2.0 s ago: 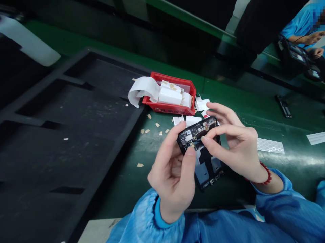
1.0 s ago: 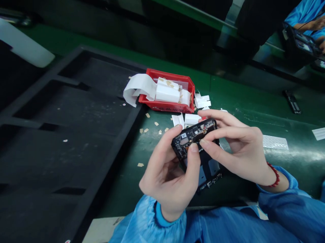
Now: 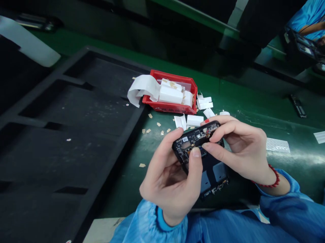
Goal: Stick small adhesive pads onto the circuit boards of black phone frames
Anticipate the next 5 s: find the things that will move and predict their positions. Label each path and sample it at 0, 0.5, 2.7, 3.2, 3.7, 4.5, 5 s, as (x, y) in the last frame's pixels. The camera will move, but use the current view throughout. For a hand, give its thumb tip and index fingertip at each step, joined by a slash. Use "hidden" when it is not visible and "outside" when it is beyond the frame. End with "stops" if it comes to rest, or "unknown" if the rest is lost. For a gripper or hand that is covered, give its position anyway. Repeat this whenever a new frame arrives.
black phone frame: (202, 160) (208, 158) hidden hidden hidden (276, 97) (276, 97)
left hand: (196, 144)/(184, 127) (178, 153)/(182, 121) unknown
right hand: (203, 145)/(211, 147) (202, 137)/(211, 132) (100, 30)/(103, 24) (83, 40)/(86, 34) (150, 15)/(156, 24) outside (259, 228)/(266, 234)

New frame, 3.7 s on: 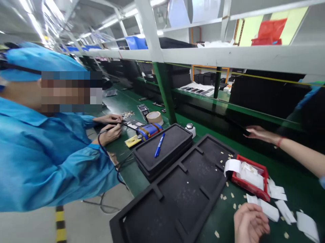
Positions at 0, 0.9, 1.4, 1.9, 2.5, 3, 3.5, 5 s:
black phone frame: (239, 128) hidden hidden hidden outside outside outside outside

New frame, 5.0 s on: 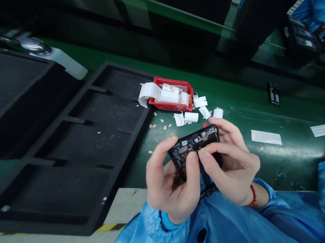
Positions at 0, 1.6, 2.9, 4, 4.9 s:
black phone frame: (198, 161) (161, 164) (190, 150) (185, 148) (171, 168)
white adhesive backing sheet: hidden (211, 150) (209, 170) hidden (187, 145)
left hand: (193, 148)/(178, 134) (148, 151)/(152, 148) (194, 150)/(198, 153) (184, 156)/(181, 121) (161, 136)/(168, 136)
right hand: (201, 152)/(199, 158) (214, 140)/(214, 141) (205, 146)/(203, 152) (178, 129)/(169, 114) (136, 155)/(148, 167)

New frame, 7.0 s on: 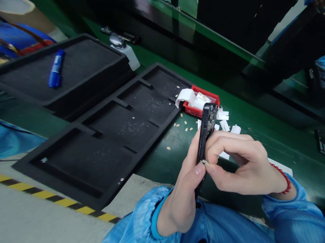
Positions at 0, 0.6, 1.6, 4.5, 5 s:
black phone frame: (205, 144) (203, 146) (193, 145) hidden hidden
black phone frame: (127, 37) (127, 37) (127, 37) (127, 37) (123, 19)
left hand: (203, 154)/(213, 126) (197, 156)/(209, 128) (193, 153)/(202, 126) (186, 120)/(197, 132) unknown
right hand: (206, 165)/(218, 177) (205, 168)/(216, 181) (206, 170)/(199, 176) unknown

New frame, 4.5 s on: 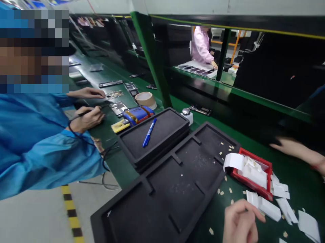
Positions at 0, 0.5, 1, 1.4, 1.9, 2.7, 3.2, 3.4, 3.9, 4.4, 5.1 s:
black phone frame: (201, 110) (198, 110) (224, 116) outside hidden hidden outside outside hidden outside outside

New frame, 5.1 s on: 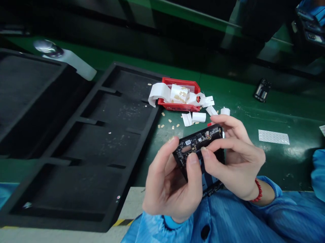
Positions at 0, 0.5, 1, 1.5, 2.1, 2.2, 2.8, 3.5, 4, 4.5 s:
black phone frame: (202, 161) (198, 162) (198, 160) (200, 166) (163, 167) (170, 165) (197, 161) (206, 165) (229, 163) (254, 156)
white adhesive backing sheet: (219, 139) (219, 139) (219, 139) (219, 139) (219, 139) (217, 136) (226, 167) (235, 160) (288, 169) (322, 172)
left hand: (190, 148)/(179, 135) (189, 147)/(172, 133) (189, 147)/(170, 133) (177, 144)/(171, 125) (155, 147)/(134, 136) (160, 145)/(155, 138) (204, 150)/(205, 147) (211, 143)/(210, 144) (234, 141)/(230, 140) (258, 144)/(255, 144)
right hand: (203, 147)/(205, 157) (205, 143)/(207, 148) (198, 148)/(199, 148) (202, 135)/(199, 130) (221, 134)/(218, 127) (216, 134)/(209, 129) (214, 149)/(211, 151) (222, 143)/(216, 145) (247, 145)/(249, 140) (274, 143)/(268, 148)

